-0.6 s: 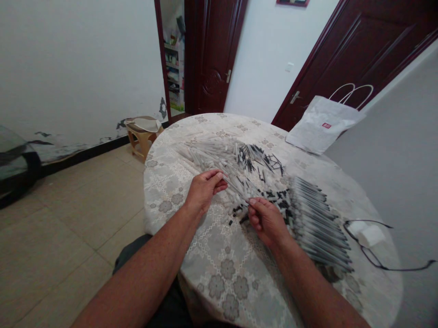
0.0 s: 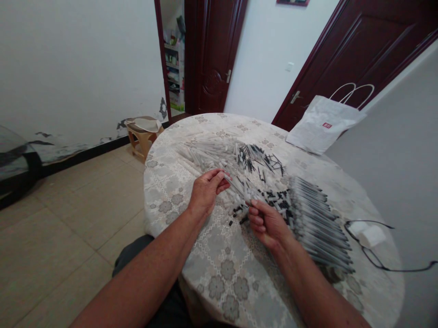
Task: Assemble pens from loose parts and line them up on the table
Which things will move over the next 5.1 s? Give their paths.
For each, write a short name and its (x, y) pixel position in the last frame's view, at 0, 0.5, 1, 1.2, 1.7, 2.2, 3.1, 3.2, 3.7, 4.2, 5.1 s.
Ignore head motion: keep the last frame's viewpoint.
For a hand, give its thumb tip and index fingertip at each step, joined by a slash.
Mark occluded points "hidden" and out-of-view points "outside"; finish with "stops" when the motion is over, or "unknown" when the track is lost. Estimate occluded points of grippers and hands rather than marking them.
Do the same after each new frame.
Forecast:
translucent grey pen: (239, 191) (239, 189) (263, 196) (296, 205) (316, 213) (320, 211) hidden hidden hidden hidden hidden
left hand: (225, 173)/(224, 172) (228, 176)/(225, 172) (242, 191)/(240, 187) (241, 190)/(239, 186) (242, 190)/(238, 190) (237, 189)/(233, 187) (231, 190)/(231, 189) (231, 190)/(232, 189) (238, 190)/(238, 194) (230, 178)/(227, 183) (231, 179)/(228, 186)
right hand: (252, 201)/(255, 205) (251, 204)/(249, 207) (286, 213)/(283, 216) (319, 219)/(313, 219) (340, 229)/(333, 226) (339, 221)/(332, 218) (254, 206)/(244, 195) (255, 205)/(245, 196) (251, 207)/(238, 196) (272, 194)/(268, 193) (262, 200)/(264, 201)

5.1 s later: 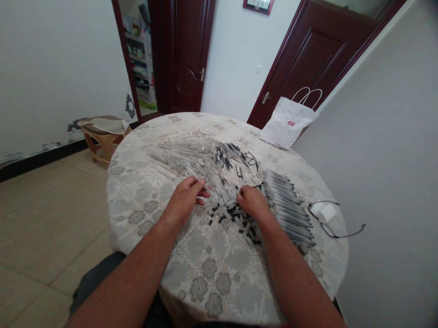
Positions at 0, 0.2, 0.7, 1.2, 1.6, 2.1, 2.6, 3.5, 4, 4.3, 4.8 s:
translucent pen barrel: (201, 186) (201, 187) (201, 186) (196, 183) (187, 179) (189, 179) (206, 189) (198, 184) (196, 183) (195, 181) (203, 183)
thin black ink refill: hidden hidden hidden (233, 181) (217, 190) (215, 190) hidden hidden hidden hidden hidden
small black pen tip: hidden hidden hidden hidden hidden hidden hidden hidden hidden (212, 216) (225, 191)
left hand: (207, 180)/(205, 187) (208, 181)/(206, 188) (207, 181)/(205, 187) (202, 178)/(201, 183) (190, 172)/(189, 179) (193, 173)/(191, 177) (212, 184)/(210, 188) (202, 180)/(199, 183) (201, 179)/(198, 182) (199, 179)/(196, 181) (206, 181)/(203, 183)
right hand: (241, 196)/(242, 197) (243, 193)/(245, 193) (241, 193)/(243, 194) (240, 191)/(239, 192) (231, 201)/(230, 202) (231, 201)/(231, 201) (229, 198)/(226, 196) (214, 220)/(213, 221) (213, 231)/(214, 232) (216, 235)/(216, 235) (227, 195)/(225, 192)

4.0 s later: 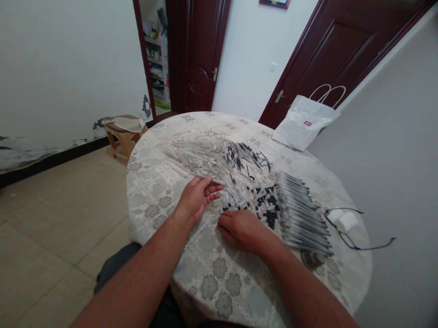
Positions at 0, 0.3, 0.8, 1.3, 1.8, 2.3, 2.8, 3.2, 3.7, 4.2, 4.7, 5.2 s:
translucent pen barrel: (209, 181) (208, 179) (216, 181) (218, 184) (219, 185) (220, 184) (220, 185) (221, 185) (221, 185) (221, 186) (221, 187) (223, 189)
small black pen tip: hidden (223, 215) (237, 191) (235, 191) (235, 193) hidden hidden hidden hidden hidden hidden hidden
left hand: (213, 178)/(211, 180) (212, 177)/(209, 179) (218, 180)/(215, 182) (221, 181)/(220, 184) (224, 183)/(222, 184) (226, 186)/(223, 185) (227, 187)/(224, 186) (225, 185)/(223, 185) (226, 186)/(223, 186) (227, 187)/(224, 187) (227, 187)/(224, 187) (231, 196)/(229, 197)
right hand: (224, 230)/(225, 231) (227, 234)/(227, 234) (239, 195)/(237, 192) (237, 194)/(237, 193) (237, 196)/(236, 194) (240, 193)/(237, 199) (241, 195)/(238, 200) (239, 197)/(238, 194) (239, 198)/(239, 193) (239, 198)/(238, 197) (240, 198)/(238, 200) (237, 200)/(234, 198)

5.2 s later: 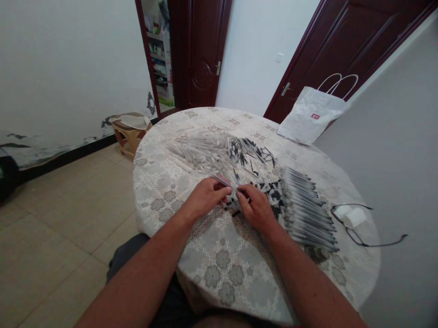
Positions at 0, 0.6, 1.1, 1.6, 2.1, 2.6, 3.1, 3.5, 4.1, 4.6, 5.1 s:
translucent pen barrel: (226, 183) (244, 179) (226, 181) (225, 182) (224, 182) (236, 187) (302, 202) (300, 205) hidden hidden hidden
left hand: (233, 190)/(231, 191) (222, 212)/(223, 211) (206, 166)/(205, 165) (211, 168)/(208, 167) (211, 167)/(209, 168) (235, 187)/(232, 186) (228, 183)/(225, 185) (224, 184)/(221, 184) (221, 186)/(220, 187) (219, 187)/(219, 187) (222, 186)/(222, 187)
right hand: (240, 194)/(237, 193) (250, 187)/(248, 185) (240, 197)/(236, 191) (237, 198)/(234, 191) (235, 195)/(233, 197) (243, 198)/(242, 198) (320, 211)/(313, 209) (315, 213)/(308, 212) (280, 208)/(273, 205) (260, 196)/(258, 195) (255, 190)/(254, 191)

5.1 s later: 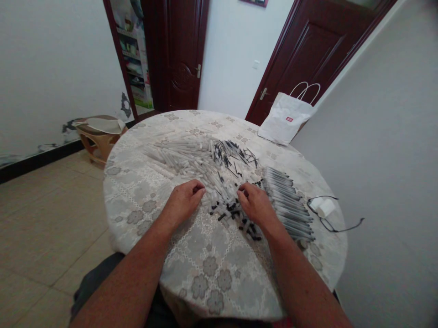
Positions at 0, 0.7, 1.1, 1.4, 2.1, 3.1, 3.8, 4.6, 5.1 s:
translucent pen barrel: hidden (204, 191) (205, 188) (190, 181) (191, 180) (192, 180) (208, 196) (196, 184) (195, 179)
thin black ink refill: hidden hidden hidden hidden (236, 172) (216, 194) hidden hidden hidden
left hand: (207, 191)/(206, 192) (208, 185)/(209, 188) (208, 184)/(206, 186) (195, 175)/(193, 180) (194, 175)/(194, 180) (202, 179)/(200, 181) (218, 199)/(217, 201) (203, 180)/(201, 184) (200, 174)/(198, 180)
right hand: (240, 192)/(239, 193) (219, 207)/(216, 200) (225, 197)/(222, 196) (247, 177)/(246, 175) (241, 183)/(243, 184) (228, 203)/(224, 202) (224, 209)/(223, 206) (244, 190)/(241, 186) (244, 199)/(241, 198)

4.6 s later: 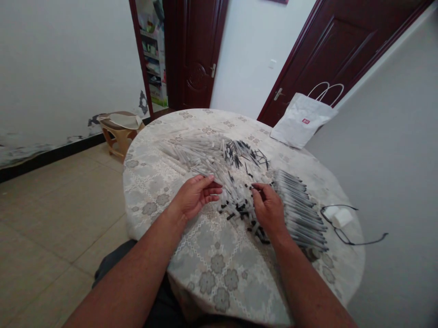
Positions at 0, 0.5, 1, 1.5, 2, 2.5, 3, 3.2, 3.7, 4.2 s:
translucent pen barrel: (209, 180) (207, 176) (209, 177) (212, 180) (216, 183) (217, 184) (215, 184) (214, 182) (216, 184) (217, 184)
small black pen tip: hidden hidden hidden (242, 186) (233, 192) (232, 193) (233, 194) hidden hidden hidden
left hand: (216, 178)/(213, 182) (213, 171)/(211, 177) (215, 174)/(212, 179) (220, 179)/(218, 182) (224, 183)/(222, 184) (225, 185)/(223, 185) (227, 187)/(223, 187) (227, 187)/(225, 188) (229, 189)/(227, 190) (230, 190)/(227, 191)
right hand: (256, 191)/(252, 187) (254, 200)/(251, 199) (249, 200)/(247, 202) (244, 194)/(241, 187) (235, 195)/(235, 193) (234, 197)/(234, 195) (234, 197)/(236, 194) (236, 196)/(235, 194) (240, 194)/(237, 207) (238, 196)/(234, 207)

